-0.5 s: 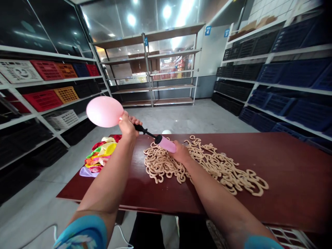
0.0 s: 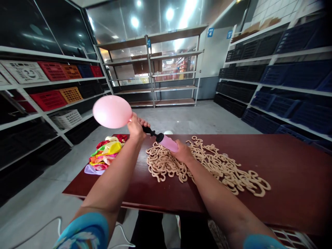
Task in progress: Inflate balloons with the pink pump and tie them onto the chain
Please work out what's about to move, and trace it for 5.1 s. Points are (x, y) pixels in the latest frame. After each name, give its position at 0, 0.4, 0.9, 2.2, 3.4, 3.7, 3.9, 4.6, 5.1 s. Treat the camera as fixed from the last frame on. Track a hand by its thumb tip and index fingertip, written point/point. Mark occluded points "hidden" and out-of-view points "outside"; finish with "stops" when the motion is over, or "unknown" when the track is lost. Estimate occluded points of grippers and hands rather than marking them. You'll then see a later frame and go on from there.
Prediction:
pink balloon: (112, 111) (94, 105) (123, 115) (86, 107) (77, 100) (111, 113) (118, 118) (101, 109) (99, 116)
left hand: (134, 110)/(136, 122) (120, 102)/(121, 115) (144, 115)/(146, 126) (121, 107)/(121, 119) (116, 101)/(118, 115) (138, 114)/(140, 126) (144, 118)/(146, 129) (133, 111)/(134, 124) (131, 114)/(133, 127)

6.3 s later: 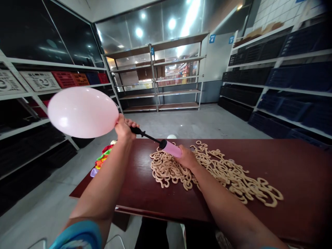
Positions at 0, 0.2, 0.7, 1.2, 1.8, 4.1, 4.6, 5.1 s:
pink balloon: (83, 112) (87, 114) (117, 125) (102, 125) (129, 141) (178, 127) (152, 122) (159, 125)
pink and black hand pump: (171, 149) (172, 149) (170, 149) (172, 149) (189, 157) (195, 164) stops
left hand: (123, 112)/(125, 125) (123, 112)/(126, 124) (144, 124)/(146, 134) (132, 121)/(135, 132) (152, 137)/(154, 144) (164, 146)/(160, 151) (153, 141)/(152, 145) (159, 143)/(159, 146)
right hand: (175, 157)/(176, 150) (175, 158)/(177, 150) (175, 158)/(178, 150) (175, 157)/(178, 149) (168, 156)/(169, 144) unknown

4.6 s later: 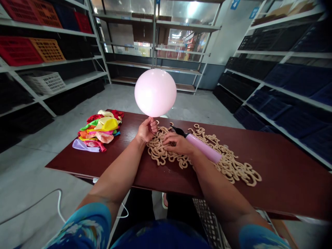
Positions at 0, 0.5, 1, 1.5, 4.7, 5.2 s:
pink balloon: (155, 93) (163, 98) (180, 113) (163, 106) (170, 108) (167, 110)
beige plastic hook link: hidden (177, 132) (214, 123) (172, 130) hidden hidden
left hand: (153, 117)/(151, 122) (159, 120)/(160, 124) (169, 128)/(168, 132) (167, 126)/(167, 129) (163, 125)/(162, 129) (163, 126)/(166, 128)
right hand: (165, 148)/(163, 145) (183, 125)/(183, 126) (214, 123)/(209, 123) (173, 133)/(170, 132) (167, 129)/(167, 131) (167, 130)/(163, 129)

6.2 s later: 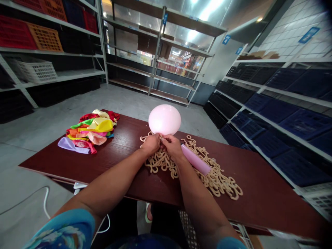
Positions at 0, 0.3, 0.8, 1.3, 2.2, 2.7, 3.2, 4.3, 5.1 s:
pink balloon: (164, 120) (165, 120) (162, 113) (163, 115) (157, 122) (153, 113) (157, 107) hidden hidden
red balloon: hidden hidden hidden hidden hidden hidden hidden (113, 117) (153, 134)
left hand: (160, 137)/(160, 139) (162, 136)/(163, 140) (159, 135)/(161, 139) (162, 136)/(162, 141) (167, 139)/(164, 146) (150, 128)/(147, 130) (155, 120)/(151, 123) (117, 115)/(112, 117) (152, 129)/(152, 130)
right hand: (161, 138)/(162, 139) (164, 137)/(165, 139) (165, 136)/(164, 136) (166, 135)/(170, 136) (171, 135)/(172, 135) (157, 143)/(156, 142) (156, 143)/(156, 142) (157, 143)/(155, 142) (158, 138)/(157, 138)

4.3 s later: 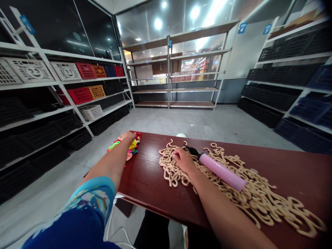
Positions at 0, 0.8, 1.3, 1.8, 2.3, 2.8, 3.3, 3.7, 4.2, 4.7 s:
pink and black hand pump: (217, 169) (217, 169) (217, 169) (217, 169) (210, 165) (189, 164) (179, 158) (173, 151) (175, 152) (183, 147)
red balloon: (136, 136) (169, 146) (175, 143) (164, 145) (158, 143) (157, 143) (155, 143) (144, 146) (142, 142) (129, 107)
left hand: (139, 134)/(135, 136) (168, 141)/(169, 143) (170, 142)/(177, 148) (168, 140)/(170, 142) (162, 140)/(162, 140) (162, 142)/(160, 139) (161, 140)/(159, 138) (151, 136)/(152, 137) (145, 131)/(149, 140) (139, 105)/(142, 114)
right hand: (176, 156)/(174, 155) (174, 150)/(174, 150) (177, 148)/(176, 148) (180, 147)/(180, 145) (216, 173)/(222, 167) (199, 173)/(200, 161) (189, 165)/(190, 154) (183, 157)/(182, 146) (180, 160)/(183, 147) (186, 156)/(189, 148)

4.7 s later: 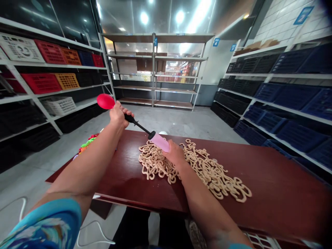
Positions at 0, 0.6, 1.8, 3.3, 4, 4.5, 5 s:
red balloon: (106, 102) (126, 117) (125, 113) (84, 90) (105, 105) (101, 105) (100, 106)
left hand: (118, 100)/(121, 109) (137, 114)/(138, 124) (141, 113)/(142, 125) (113, 94)/(114, 107) (129, 108)/(131, 120) stops

